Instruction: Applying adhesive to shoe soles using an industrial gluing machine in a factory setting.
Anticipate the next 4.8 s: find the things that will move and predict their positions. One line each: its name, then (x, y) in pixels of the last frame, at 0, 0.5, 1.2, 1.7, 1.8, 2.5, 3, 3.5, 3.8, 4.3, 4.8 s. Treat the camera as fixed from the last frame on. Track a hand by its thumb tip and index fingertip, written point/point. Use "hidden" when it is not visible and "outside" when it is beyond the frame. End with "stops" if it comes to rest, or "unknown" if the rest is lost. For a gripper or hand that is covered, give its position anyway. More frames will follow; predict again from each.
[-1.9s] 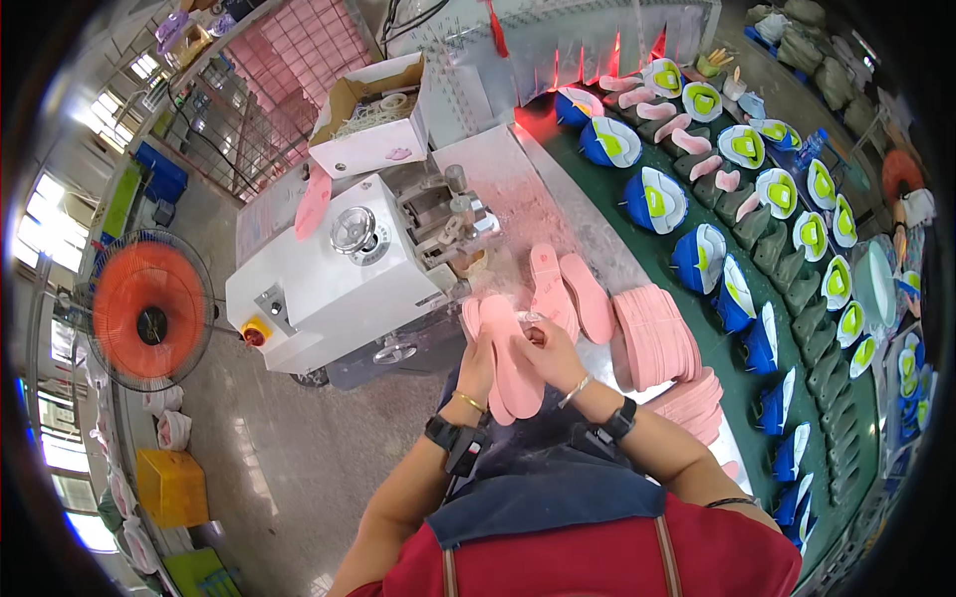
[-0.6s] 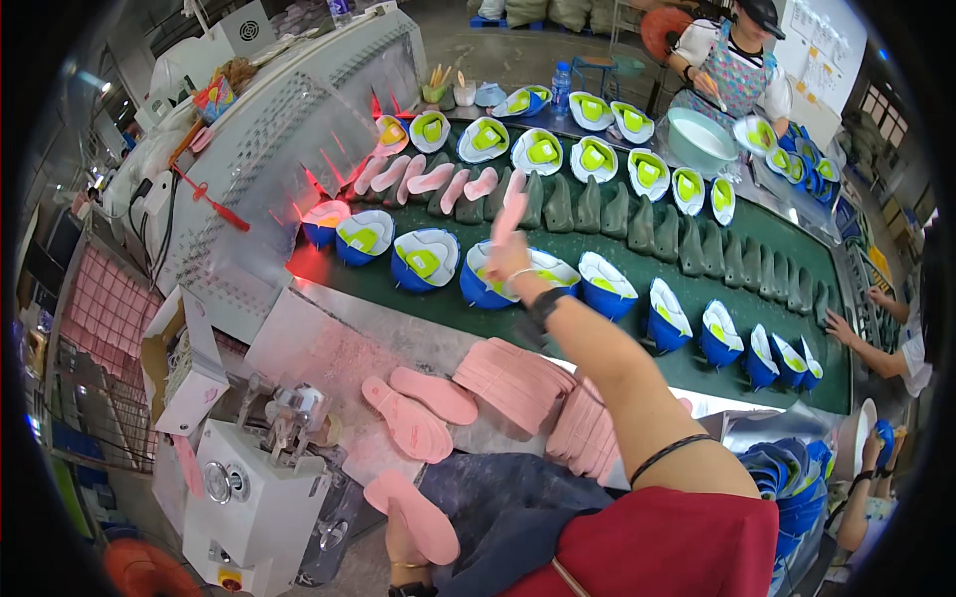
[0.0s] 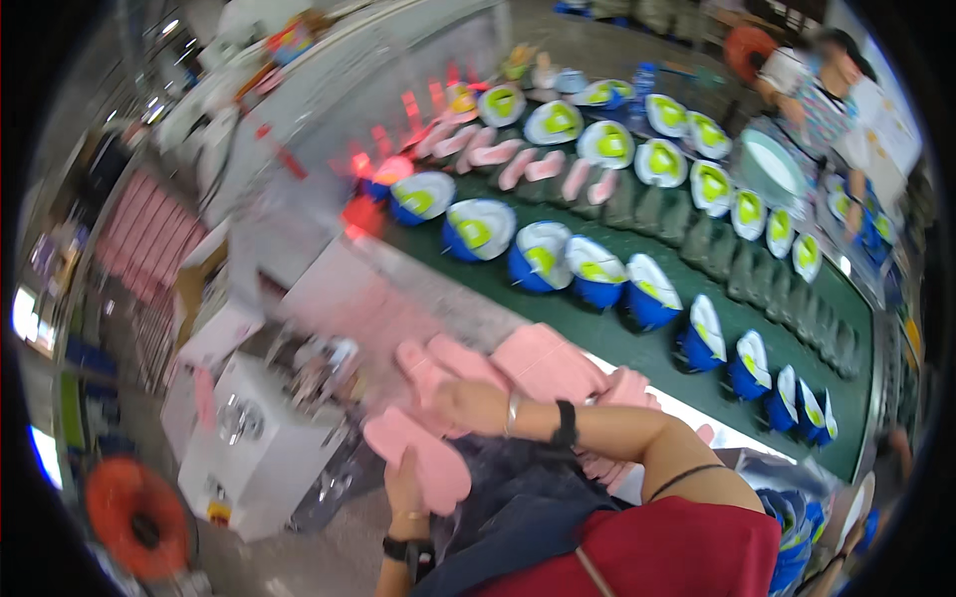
small stack of pink insoles: (420, 457) (411, 502) (420, 504) (433, 491) (435, 491) (428, 504) (431, 483) (434, 517) (438, 522) (425, 496) (431, 493)
pink insole: hidden (374, 366) (367, 281) (634, 195) (624, 188) stops
pink insole: (468, 363) (468, 363) (468, 363) (468, 363) (468, 363) (475, 367) (445, 432) (448, 495) (445, 497) (427, 488) (435, 483)
left hand: (412, 448)/(419, 442) (379, 483)/(416, 473) (394, 484)/(425, 475) (413, 469)/(441, 469) (414, 469)/(441, 468) (405, 482)/(432, 469) (429, 469)/(443, 459) (443, 505)/(444, 483) (435, 497)/(450, 482) (413, 476)/(438, 467) (416, 472)/(434, 461)
right hand: (436, 387)/(440, 391) (369, 350)/(373, 334) (366, 302)/(375, 306) (625, 220)/(628, 214) (599, 216)/(601, 205) (477, 380)/(479, 341) (437, 433)/(448, 407) (431, 465)/(436, 461) (439, 475)/(445, 459) (440, 474)/(435, 451) (441, 467)/(435, 438)

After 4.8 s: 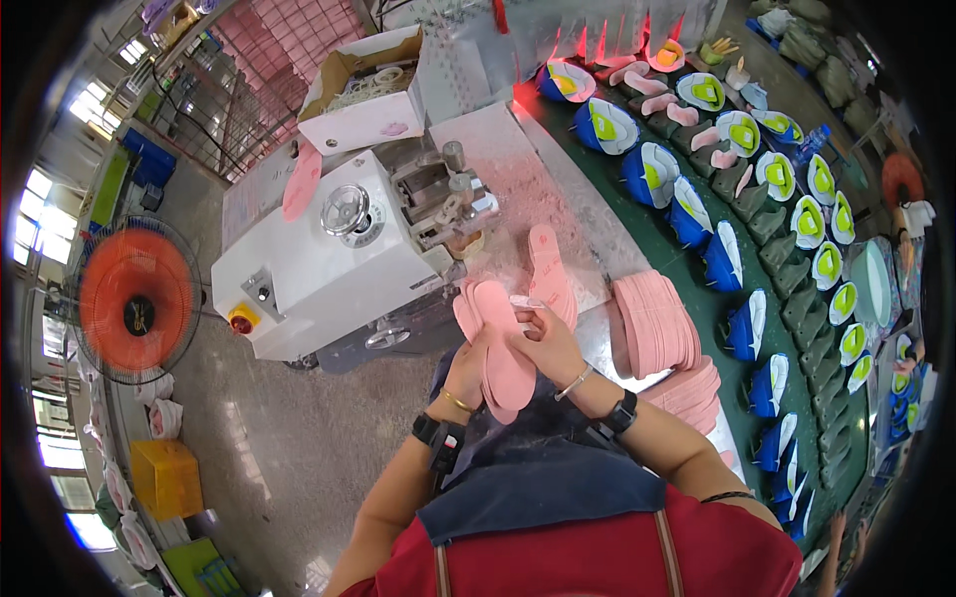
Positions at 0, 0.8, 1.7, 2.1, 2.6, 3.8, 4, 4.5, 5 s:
small stack of pink insoles: (487, 355) (487, 394) (498, 365) (500, 337) (484, 395) (497, 380) (507, 377) (483, 416) (481, 412)
pink insole: (505, 343) (502, 217) (763, 197) (769, 188) stops
pink insole: hidden hidden hidden hidden (509, 212) (782, 218) stops
pink insole: hidden hidden hidden hidden hidden hidden hidden (519, 259) (518, 222)
left hand: (485, 328)/(502, 325) (477, 371)/(510, 382) (489, 341)/(507, 351) (506, 319)/(515, 319) (468, 367)/(500, 372) (491, 369)/(505, 365) (492, 369)/(514, 362) (471, 381)/(501, 388) (469, 380)/(500, 390)
right hand: (512, 332)/(516, 303) (519, 195)/(531, 191) (743, 207)/(747, 202) (537, 332)/(535, 327) (514, 222)/(527, 208) (747, 226)/(754, 220) (640, 260)/(637, 259) (518, 237)/(535, 227) (529, 212)/(545, 214)

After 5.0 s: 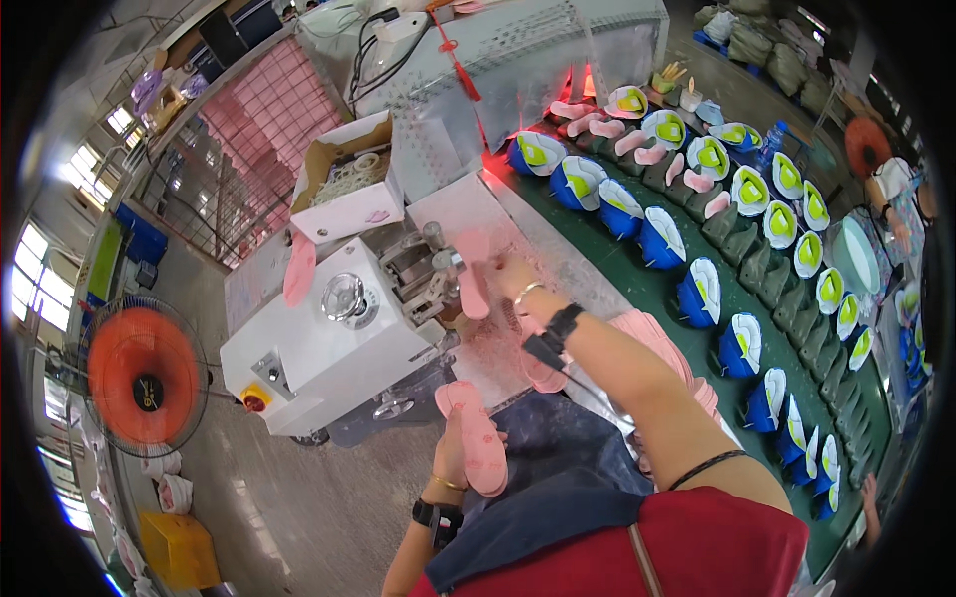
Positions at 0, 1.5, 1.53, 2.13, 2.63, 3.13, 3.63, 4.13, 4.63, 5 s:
small stack of pink insoles: (474, 436) (477, 414) (476, 416) (484, 431) (512, 471) (493, 456) (499, 438) (499, 436) (497, 470) (500, 472)
pink insole: (474, 272) (735, 212) stops
pink insole: hidden hidden hidden (523, 380) (489, 259) (515, 225) (752, 254) (750, 234) stops
pink insole: hidden hidden hidden hidden hidden hidden hidden (532, 428) (503, 289) (502, 285)
left hand: (457, 409)/(486, 414) (491, 392)/(487, 392) (489, 392)/(486, 394) (460, 401)/(495, 406) (502, 445)/(531, 454) (508, 459)/(517, 445) (487, 415)/(505, 420) (493, 425)/(504, 413) (481, 439)/(512, 442) (490, 448)/(513, 442)
right hand: (482, 261)/(497, 260) (495, 430)/(500, 405) (495, 434)/(497, 407) (526, 383)/(526, 368) (518, 293)/(524, 280) (509, 239)/(513, 246) (733, 270)/(740, 265) (535, 411)/(541, 404) (513, 293)/(521, 291) (515, 283)/(525, 285)

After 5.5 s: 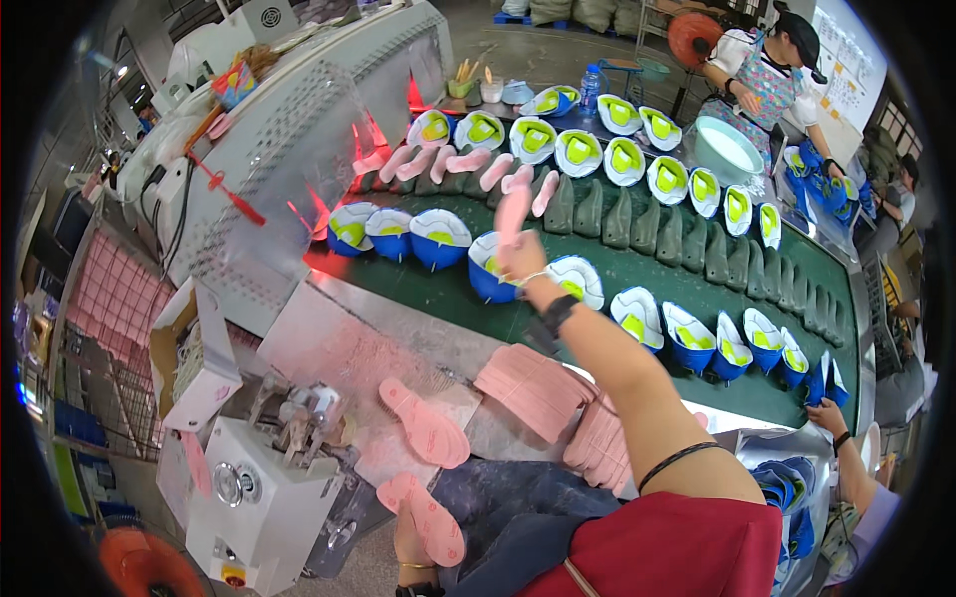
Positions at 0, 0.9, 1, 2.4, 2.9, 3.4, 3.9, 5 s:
small stack of pink insoles: (423, 518) (409, 528) (412, 531) (438, 520) (423, 531) (429, 551) (429, 554) hidden
pink insole: (511, 221) (566, 188) stops
pink insole: hidden (390, 447) (380, 441) (600, 202) stops
pink insole: hidden hidden hidden hidden (418, 488) (342, 380) (360, 327) (624, 201)
left hand: (413, 507)/(423, 496) (370, 517)/(406, 495) (370, 521)/(409, 498) (412, 502)/(436, 500) (390, 513)/(406, 499) (383, 539)/(424, 520) (388, 544)/(427, 526) (414, 516)/(417, 504)
right hand: (500, 250)/(505, 248) (392, 435)/(394, 424) (383, 425)/(385, 414) (586, 224)/(591, 211) (418, 472)/(433, 469) (377, 379)/(382, 359) (358, 343)/(364, 345) (441, 497)/(451, 490)

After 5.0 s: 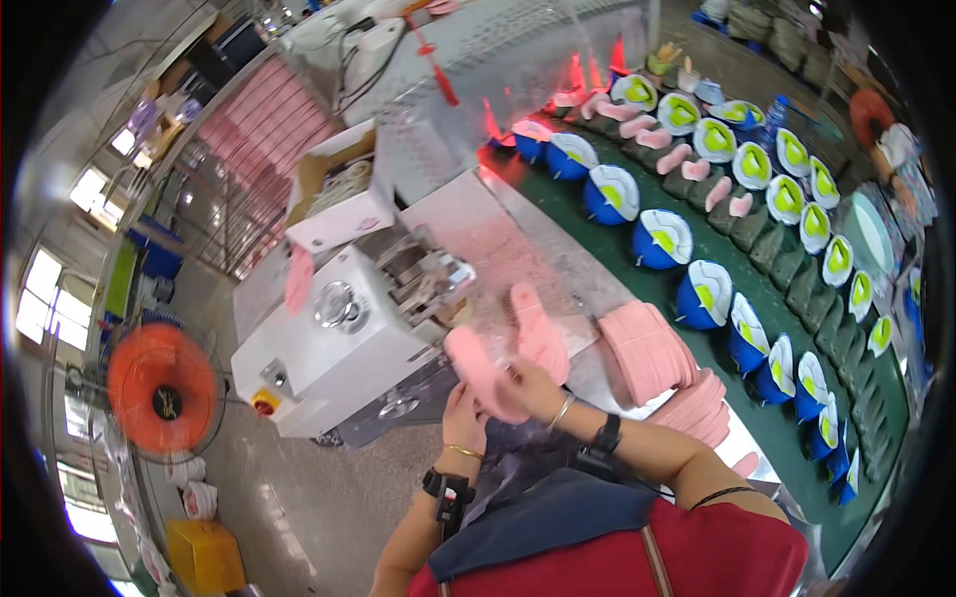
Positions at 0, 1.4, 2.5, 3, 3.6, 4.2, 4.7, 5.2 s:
thick stack of printed pink insoles: (539, 333) (554, 342) (549, 359) (553, 374) (581, 370) (596, 377) (616, 390) (608, 380)
pink insole: (485, 373) (759, 238) (757, 222) stops
left hand: (469, 389)/(476, 382) (538, 357)/(521, 346) (509, 348)/(494, 330) (511, 337)/(504, 337) (321, 208)/(326, 206) (312, 208)/(305, 215) (311, 192)/(304, 181) (458, 349)/(481, 338)
right hand: (501, 379)/(511, 379) (745, 249)/(749, 253) (564, 346)/(551, 352) (569, 359)/(552, 362) (586, 373)/(597, 352) (581, 376)/(592, 354) (581, 396)/(594, 368) (583, 392)/(588, 351)

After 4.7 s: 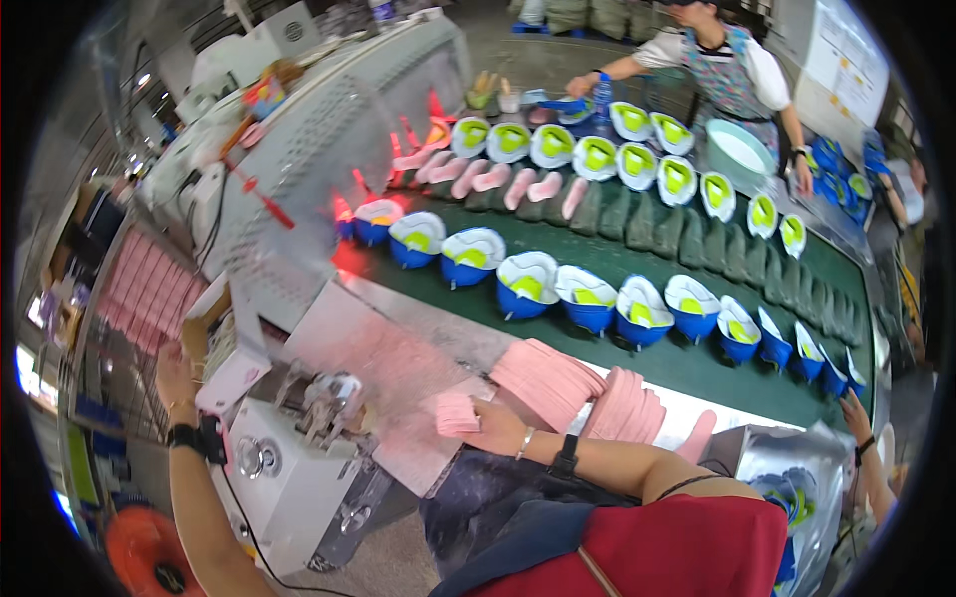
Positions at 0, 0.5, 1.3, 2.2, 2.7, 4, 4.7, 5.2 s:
thick stack of printed pink insoles: (457, 415) (441, 403) (416, 490) (427, 523) (433, 517) (413, 439) (455, 430) (465, 518)
pink insole: hidden hidden hidden (363, 371) (366, 333) (588, 194) stops
pink insole: hidden hidden hidden hidden hidden (453, 406) (395, 409) (441, 297)
left hand: (187, 355)/(181, 347) (318, 435)/(334, 420) (401, 482)/(414, 468) (417, 523)/(424, 506) (420, 518)/(431, 502) (432, 437)/(426, 426) (471, 449)/(456, 413) (466, 512)/(472, 495)
right hand: (458, 431)/(461, 403) (444, 428)/(438, 393) (435, 476)/(445, 458) (380, 389)/(388, 369) (366, 353)/(375, 351) (451, 408)/(455, 405) (397, 360)/(400, 347) (440, 316)/(445, 319)

